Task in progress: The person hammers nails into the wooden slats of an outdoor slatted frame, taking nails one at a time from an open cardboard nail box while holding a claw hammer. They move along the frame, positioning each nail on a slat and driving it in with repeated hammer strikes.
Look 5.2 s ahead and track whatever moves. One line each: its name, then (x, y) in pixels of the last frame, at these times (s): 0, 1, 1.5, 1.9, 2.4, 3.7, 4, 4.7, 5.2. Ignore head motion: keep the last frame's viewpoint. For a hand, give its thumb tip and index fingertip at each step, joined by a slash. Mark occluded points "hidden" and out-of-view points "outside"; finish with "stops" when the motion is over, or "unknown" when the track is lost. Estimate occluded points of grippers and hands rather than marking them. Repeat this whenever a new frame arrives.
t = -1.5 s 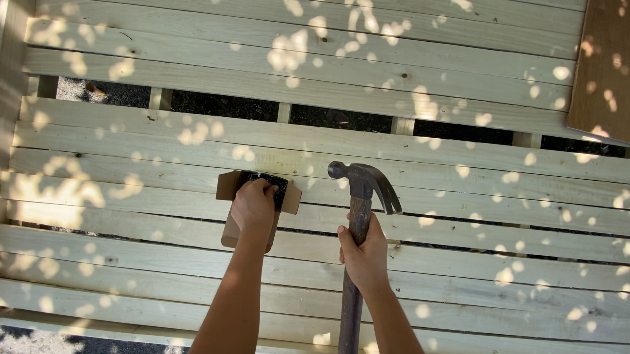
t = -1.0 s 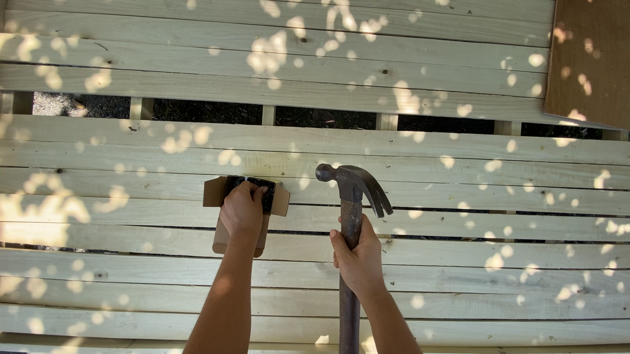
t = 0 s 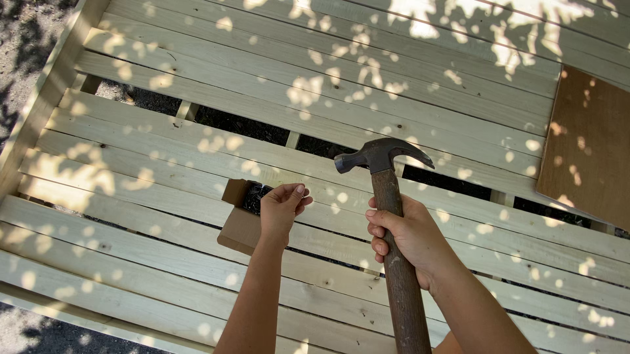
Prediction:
claw hammer with wooden handle: (394, 226) (410, 184) (439, 175) (485, 179) (447, 190) (420, 208) (415, 206) (414, 196) (410, 200)
small metal nail: (304, 192) (339, 145) (349, 140) (376, 138) (395, 145) (391, 152) stops
left hand: (301, 187)/(304, 188) (341, 144)/(336, 143) (347, 137)/(344, 136) (375, 138)/(371, 136) (395, 145)/(393, 142) (390, 153)/(388, 153) stops
right hand: (367, 209)/(370, 206) (398, 163)/(399, 155) (432, 149)/(437, 142) (474, 159)/(475, 153) (437, 173)/(441, 170) (409, 196)/(414, 194) (404, 195)/(408, 193) (404, 178)/(411, 182) (401, 182)/(407, 186)

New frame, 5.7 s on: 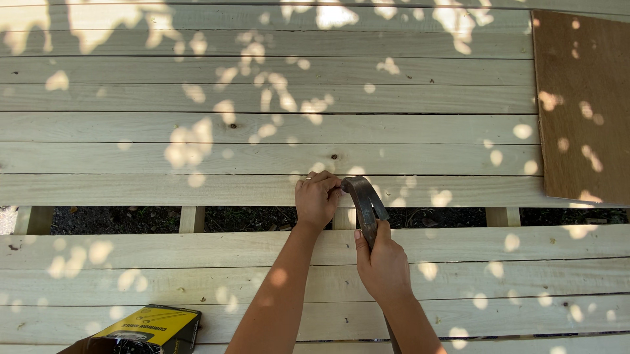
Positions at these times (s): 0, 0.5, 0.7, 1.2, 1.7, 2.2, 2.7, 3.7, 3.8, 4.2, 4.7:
claw hammer with wooden handle: (377, 248) (393, 255) (398, 247) (392, 235) (383, 241) (380, 243) (398, 258) (395, 277) (396, 278) (358, 263) (249, 290)
open cardboard nail box: (140, 335) (140, 335) (140, 335) (140, 335) (140, 335) (140, 335) (140, 335) (140, 335) (140, 335) (140, 335) (168, 340)
long pale wooden slat: (345, 197) (345, 197) (345, 197) (345, 197) (345, 197) (345, 197) (347, 188) (351, 194) (352, 194) (345, 218) (345, 218)
left hand: (339, 190)/(341, 187) (340, 192)/(344, 181) (321, 191)/(323, 178) (318, 196)/(323, 174) (317, 194)/(323, 171) (315, 192)/(322, 169) (322, 193)/(322, 169) (338, 190)/(336, 172) (335, 191)/(336, 173) (272, 191)/(277, 188) (164, 303)/(174, 295)
right hand: (358, 231)/(370, 230) (374, 234)/(385, 234) (379, 229)/(390, 232) (369, 218)/(381, 220) (364, 219)/(376, 224) (363, 218)/(374, 224) (382, 230)/(388, 240) (380, 257)/(383, 268) (379, 257)/(383, 268) (336, 237)/(343, 250) (213, 277)/(229, 278)

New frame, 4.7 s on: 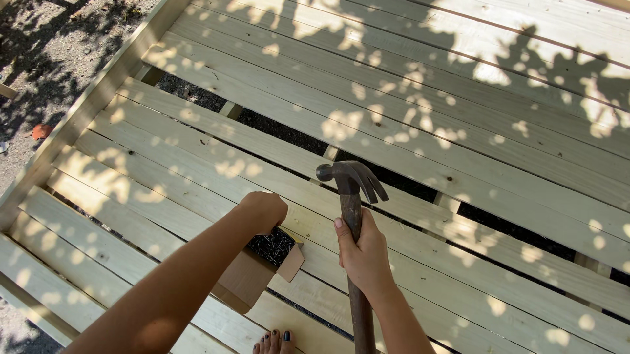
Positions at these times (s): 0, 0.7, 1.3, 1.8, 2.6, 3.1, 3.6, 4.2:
claw hammer with wooden handle: (355, 241) (422, 223) (418, 145) (438, 177) (485, 188) (490, 189) (510, 220) (507, 245)
open cardboard nail box: (260, 256) (352, 149) (379, 135) (382, 141) (377, 133) stops
small metal nail: hidden hidden hidden hidden hidden hidden (455, 171) (434, 197)
left hand: (263, 230)/(270, 228) (347, 129)/(343, 133) (366, 132)/(371, 127) (368, 139)/(377, 129) (350, 147)/(349, 150) (367, 140)/(365, 138) (452, 177)/(440, 176) (430, 198)/(433, 197)
right hand: (336, 218)/(342, 226) (412, 195)/(412, 208) (408, 105)/(412, 121) (417, 159)/(425, 166) (468, 174)/(467, 184) (474, 171)/(472, 180) (496, 200)/(492, 208) (490, 225)/(490, 234)

